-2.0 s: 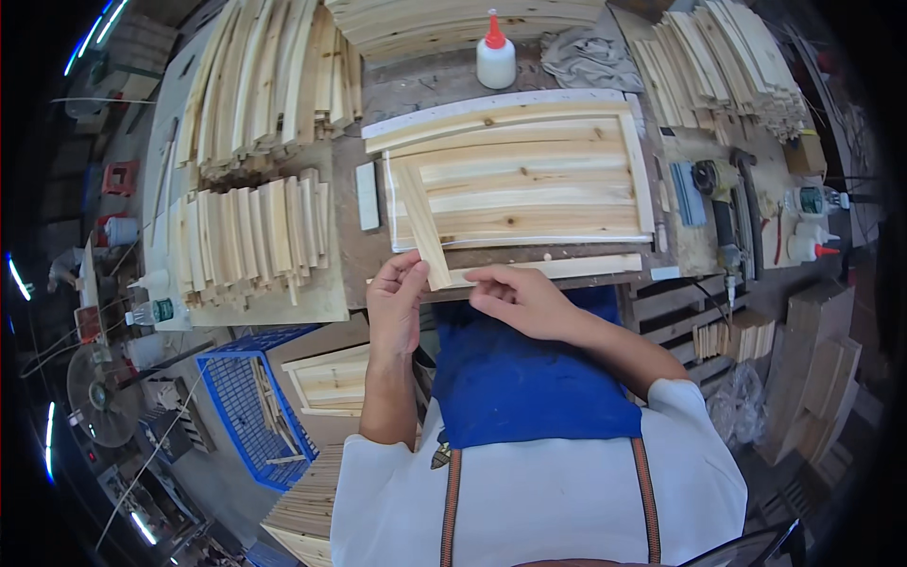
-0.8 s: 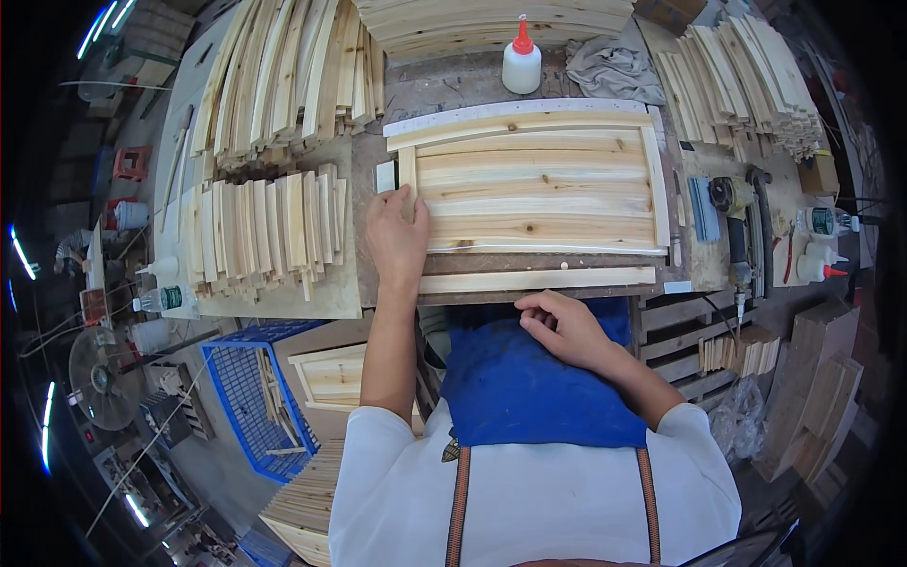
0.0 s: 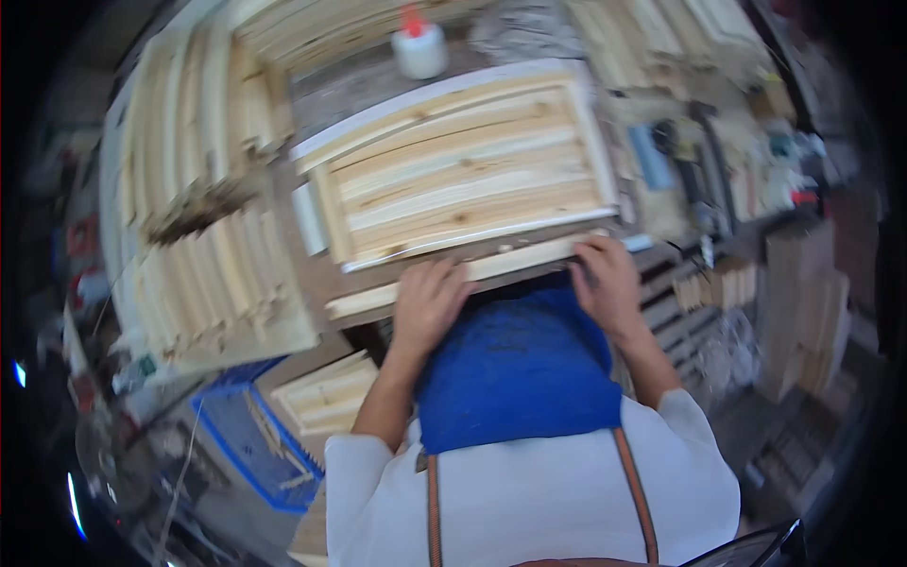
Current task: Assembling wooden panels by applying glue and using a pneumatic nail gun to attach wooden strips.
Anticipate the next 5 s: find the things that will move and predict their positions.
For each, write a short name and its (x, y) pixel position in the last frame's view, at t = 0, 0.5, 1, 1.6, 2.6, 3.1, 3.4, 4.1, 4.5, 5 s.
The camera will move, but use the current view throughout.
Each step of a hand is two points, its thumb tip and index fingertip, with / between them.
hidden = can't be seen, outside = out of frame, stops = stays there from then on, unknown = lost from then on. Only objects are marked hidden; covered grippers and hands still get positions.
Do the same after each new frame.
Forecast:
long straight wooden strip: (471, 269) (484, 247) (482, 240) (479, 244) (467, 244) (471, 243) (478, 237) (481, 239) (480, 235) (476, 233)
left hand: (467, 291)/(462, 272) (454, 269)/(453, 250) (456, 259)/(458, 241) (465, 259)/(469, 244) (457, 263)/(460, 248) (468, 258)/(472, 242) (484, 252)/(487, 235) (495, 252)/(495, 235) (496, 250)/(498, 233) (515, 242)/(516, 221)
right hand: (576, 265)/(578, 249) (573, 243)/(573, 231) (577, 236)/(573, 222) (638, 230)/(645, 216) (578, 218)/(588, 190) (598, 243)/(584, 202) (653, 211)/(668, 169) (562, 138)/(558, 102) (560, 136)/(553, 101) (669, 177)/(690, 148)

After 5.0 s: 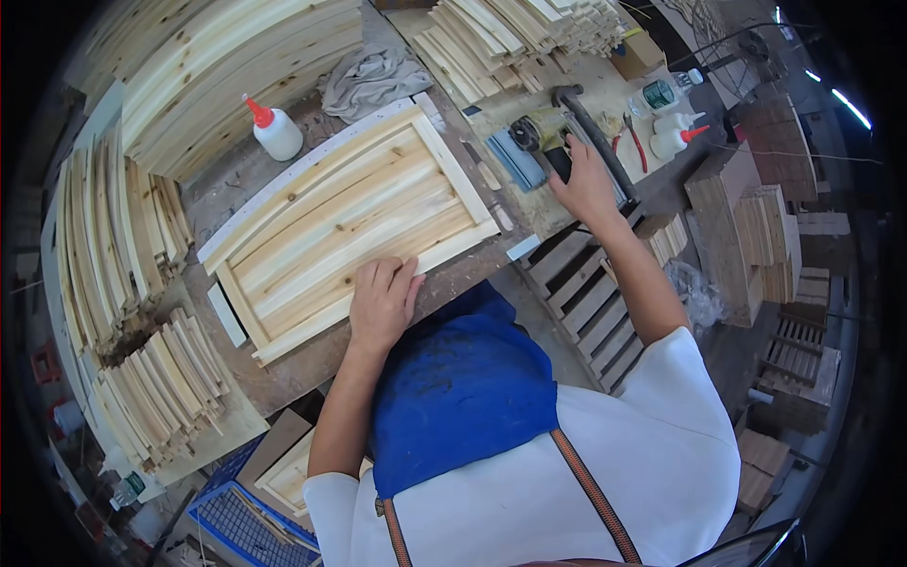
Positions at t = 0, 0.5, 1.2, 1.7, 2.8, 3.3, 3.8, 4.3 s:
pneumatic nail gun: (561, 153) (586, 129) (483, 94) (481, 99) (497, 122) (516, 151) (540, 161) (551, 207)
left hand: (419, 280)/(413, 261) (429, 278)/(421, 257) (439, 272)/(432, 254) stops
right hand: (555, 168)/(568, 133) (576, 145)/(583, 127) (472, 105)/(493, 109) (474, 112)/(490, 113) (485, 130)/(498, 132) (507, 165)/(513, 166) (523, 173)/(527, 171) (544, 219)/(544, 216)

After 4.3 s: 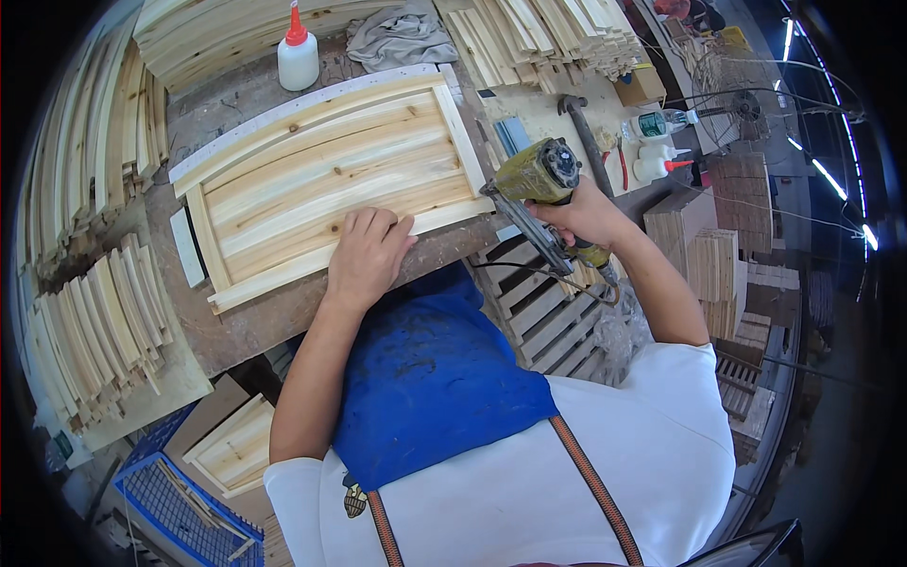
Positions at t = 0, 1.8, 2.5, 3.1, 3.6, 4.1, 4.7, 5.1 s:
long straight wooden strip: (357, 248) (349, 250) (363, 228) (359, 230) (356, 229) (343, 252) (362, 244) (357, 244)
pneumatic nail gun: (546, 198) (547, 146) stops
left hand: (411, 243)/(409, 221) (426, 241)/(414, 234) (430, 226)/(420, 213) (428, 228)/(418, 214) (427, 227)/(418, 213) (406, 244)/(401, 226) (427, 241)/(422, 221) (415, 238)/(401, 207)
right hand: (531, 211)/(530, 209) (570, 345)/(562, 349) (477, 278)/(460, 280) (509, 273)/(489, 263) (521, 227)/(515, 212) (454, 158)/(462, 142) (472, 147)/(478, 147) (467, 146)/(478, 139)

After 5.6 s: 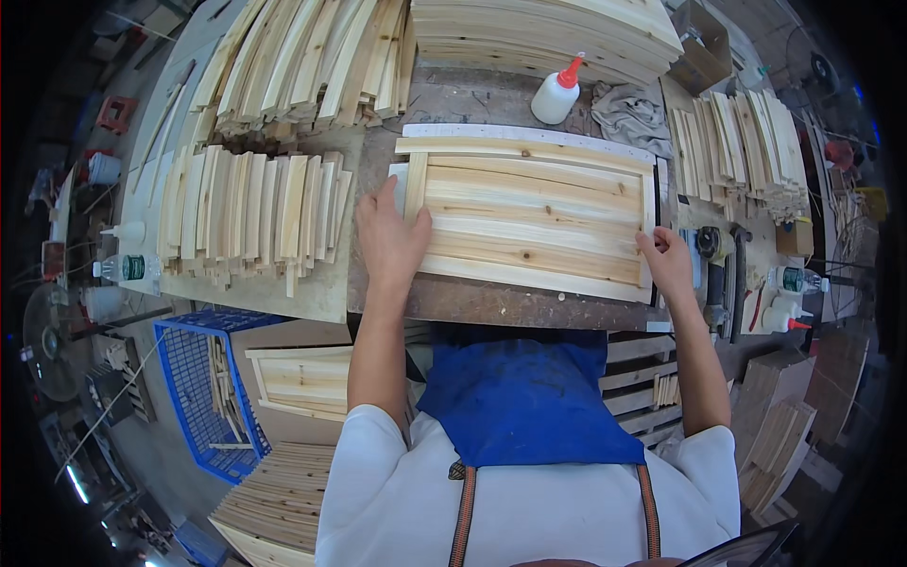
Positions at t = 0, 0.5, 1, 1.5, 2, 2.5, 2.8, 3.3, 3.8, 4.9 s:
long straight wooden strip: (531, 279) (523, 275) (528, 274) (520, 281) (524, 278) (533, 276) (536, 277) (544, 273) (550, 269) (559, 265)
pneumatic nail gun: (716, 272) (716, 272) (714, 262) (716, 267) (686, 201) (632, 172) (612, 173) (534, 160) (489, 149) (379, 197)
left hand: (422, 213)/(389, 180) (505, 291)/(507, 262) (501, 294)/(516, 274) (484, 294)/(502, 279) (492, 292)/(508, 279) (509, 293)/(521, 277) (513, 294)/(524, 276) (523, 293)/(531, 274) (529, 292)/(537, 274) (543, 288)/(548, 271)
right hand: (638, 236)/(653, 231) (635, 239)/(651, 230) (700, 271)/(716, 255) (707, 280)/(727, 262) (674, 215)/(686, 228) (634, 180)/(641, 187) (620, 179)/(634, 189) (574, 166)/(592, 176) (547, 146)/(554, 149) (495, 170)/(512, 174)

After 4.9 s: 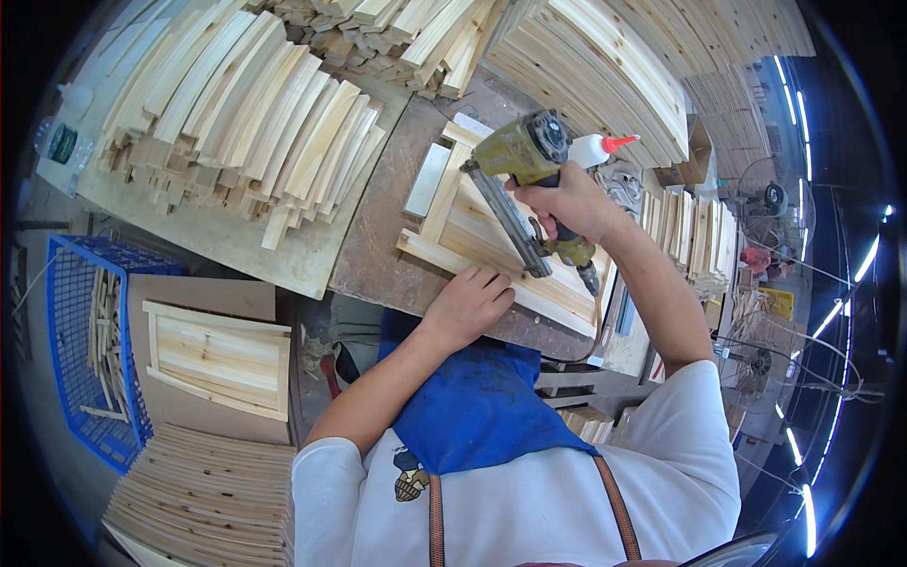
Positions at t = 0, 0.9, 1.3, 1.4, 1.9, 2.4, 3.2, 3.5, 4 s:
long straight wooden strip: (510, 291) (511, 284) (512, 281) (513, 282) (493, 279) (485, 277) (481, 284) stops
pneumatic nail gun: (531, 181) (507, 227) (512, 231) (507, 237) (563, 274) (550, 289) (581, 324) (606, 330) (629, 315)
left hand: (498, 308)/(507, 293) (500, 305)/(506, 287) (498, 303)/(506, 286) (497, 304)/(506, 287) (462, 289)/(464, 278) (438, 269)/(433, 259) (407, 263)/(406, 253) (410, 273)/(412, 258) (465, 296)/(480, 269)
right hand: (512, 190)/(519, 198) (513, 254)/(505, 233) (516, 261)/(505, 238) (514, 264)/(507, 248) (565, 303)/(558, 286) (552, 313)/(546, 293) (580, 350)/(576, 330) (596, 353)/(596, 339) (621, 325)/(642, 313)

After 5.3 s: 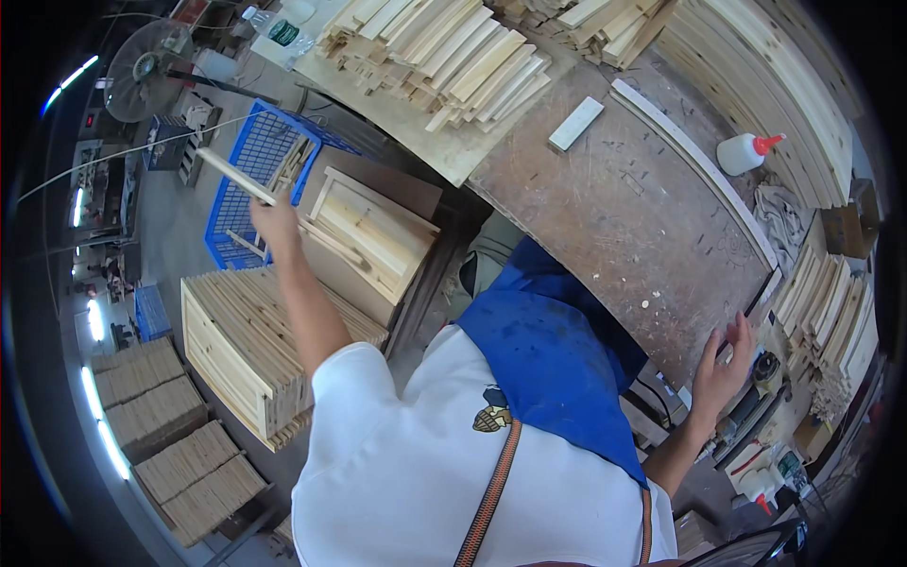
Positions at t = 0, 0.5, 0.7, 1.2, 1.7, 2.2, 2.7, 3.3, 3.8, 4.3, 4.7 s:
short wooden strip: hidden hidden hidden (383, 186) (529, 262) (548, 257) (547, 248) (578, 263) (509, 263) (431, 280) (430, 276)
long straight wooden strip: (276, 206) (315, 211) (298, 213) (540, 326) (683, 344) (692, 347) (690, 320) (706, 367) (694, 297) (346, 269) (357, 270)
arched wooden panel: (283, 210) (325, 219) (317, 209) (619, 198) (714, 233) (727, 247) (715, 215) (735, 272) (668, 165) (362, 231) (376, 231)
framed wooden panel: (376, 230) (376, 230) (376, 230) (376, 230) (376, 230) (378, 224) (252, 200) (358, 220) (310, 225) hidden hidden
left hand: (282, 190)/(267, 187) (326, 211)/(315, 199) (314, 208)/(299, 195) (533, 296)/(566, 291) (450, 255)/(459, 262) (411, 244)/(425, 243) (233, 242)/(223, 248) (305, 181)/(296, 173) (386, 164)/(392, 137) (337, 252)/(339, 254) (348, 252)/(349, 260)
right hand: (722, 333)/(742, 312) (704, 328)/(717, 307) (675, 320)/(684, 296) (608, 351)/(610, 278) (721, 336)/(747, 293) (721, 344)/(756, 308) (728, 313)/(749, 276) (730, 361)/(762, 335) (695, 281)/(716, 228) (521, 263)/(513, 234) (616, 306)/(620, 289)

